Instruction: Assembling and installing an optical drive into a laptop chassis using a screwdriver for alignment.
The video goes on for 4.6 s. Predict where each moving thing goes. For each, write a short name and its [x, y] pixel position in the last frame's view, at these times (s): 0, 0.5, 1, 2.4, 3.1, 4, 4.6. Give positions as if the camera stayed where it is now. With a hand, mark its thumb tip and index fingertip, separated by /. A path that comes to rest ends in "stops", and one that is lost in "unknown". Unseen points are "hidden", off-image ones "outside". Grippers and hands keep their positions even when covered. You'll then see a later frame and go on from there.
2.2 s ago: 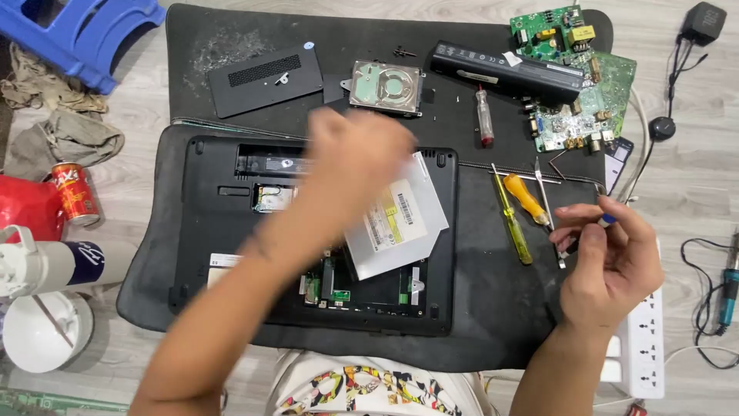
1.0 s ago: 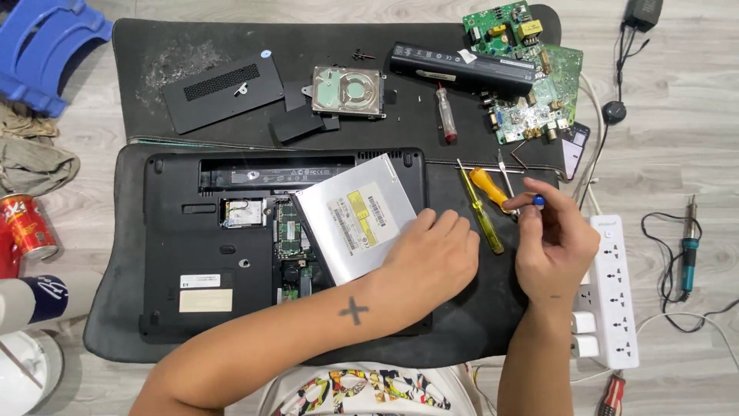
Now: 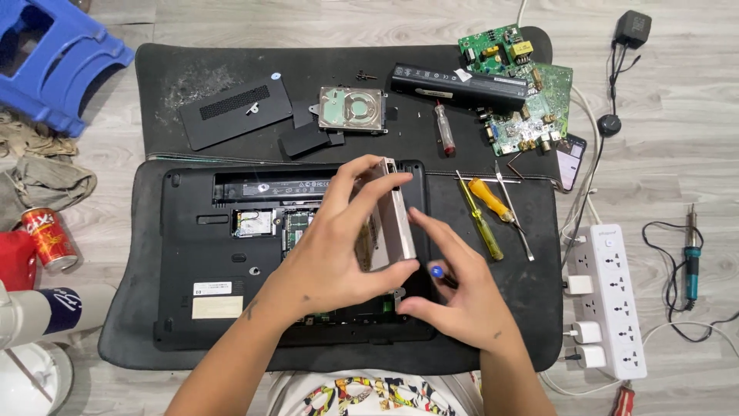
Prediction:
slim optical drive: [389, 229] [380, 255] [374, 267] [381, 241] [364, 255] [364, 255] [362, 249]
silver metal drive cover: [374, 229] [370, 253] [362, 265] [211, 104] [202, 111] [220, 129] [220, 129]
blue-capped precision screwdriver: [440, 275] [421, 255] [419, 263] [458, 246] [532, 257] [477, 266] [374, 279]
left hand: [412, 264]/[410, 179] [385, 302]/[400, 210] [379, 256]/[401, 192] [105, 53]/[106, 86] [143, 82]/[132, 104] [231, 200]/[210, 220] [341, 299]/[332, 264]
right hand: [393, 300]/[408, 213] [374, 290]/[397, 184] [357, 324]/[389, 205] [418, 286]/[434, 199] [498, 257]/[501, 235] [459, 260]/[462, 254] [370, 270]/[367, 269]

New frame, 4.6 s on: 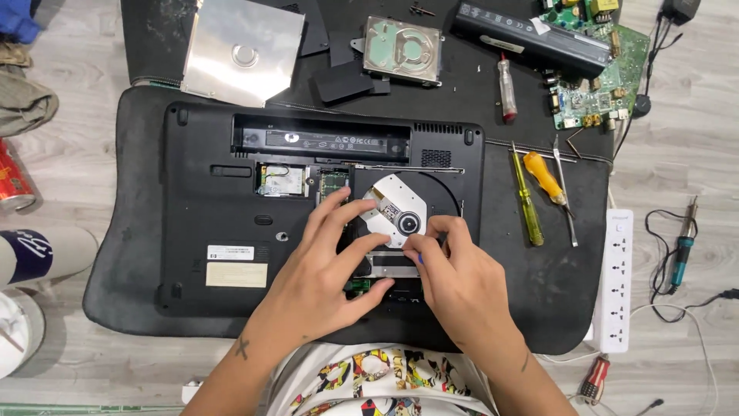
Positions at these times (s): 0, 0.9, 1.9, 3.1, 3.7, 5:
slim optical drive: [406, 222] [406, 222] [406, 216] [398, 218] [398, 213] [406, 207]
blue-capped precision screwdriver: [423, 258] [470, 252] [563, 254] [540, 283] [535, 282] [506, 253]
left hand: [389, 279]/[385, 240] [391, 277]/[387, 242] [330, 230]/[333, 226] [390, 306]/[424, 272] [396, 295]/[423, 276] [388, 235]/[388, 236]
right hand: [418, 247]/[415, 246] [453, 247]/[432, 231] [532, 245]/[525, 246] [525, 274]/[504, 265] [522, 275]/[498, 265] [537, 259]/[516, 258]

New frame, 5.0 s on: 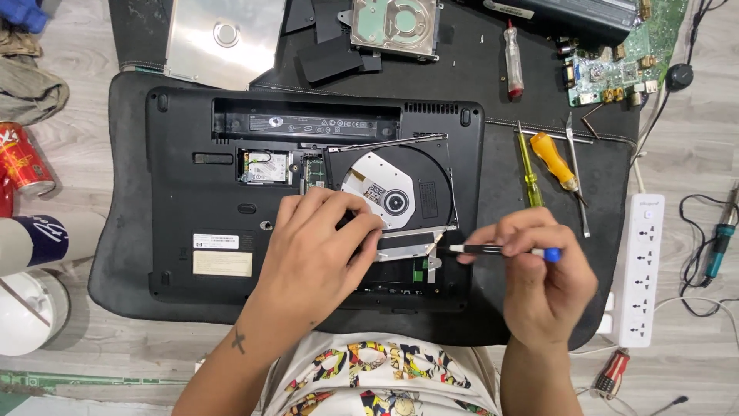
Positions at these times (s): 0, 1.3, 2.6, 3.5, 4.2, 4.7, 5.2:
blue-capped precision screwdriver: [499, 251] [446, 244] [435, 248] [435, 238] stops
right hand: [531, 259]/[511, 255] [441, 249]/[459, 248] [427, 248]/[441, 252] [427, 236]/[439, 244] stops

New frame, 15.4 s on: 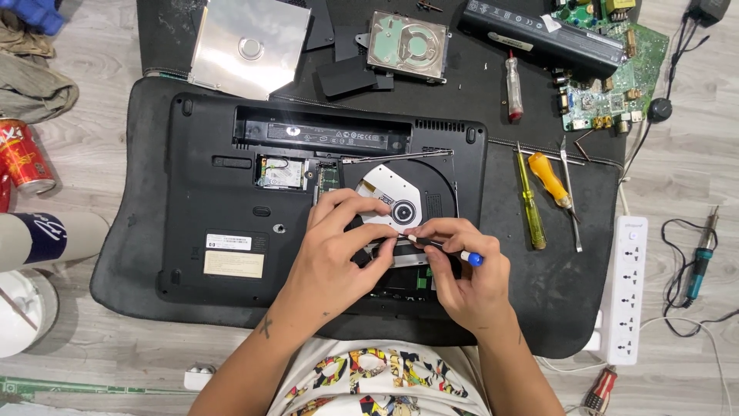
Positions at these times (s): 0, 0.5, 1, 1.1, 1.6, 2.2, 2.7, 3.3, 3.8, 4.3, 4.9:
blue-capped precision screwdriver: [445, 247] [444, 247] [445, 248] [446, 248] [448, 246] [453, 250] [446, 249] [440, 245] [431, 242] [418, 240] hidden
right hand: [428, 243]/[445, 250] [428, 242]/[445, 249] [428, 243]/[444, 250] [431, 243]/[447, 250] [435, 243]/[451, 251] [438, 247]/[459, 250] [430, 245]/[451, 250] [427, 241]/[444, 246] [415, 238]/[429, 241] [414, 237]/[403, 218] [405, 236]/[397, 223]

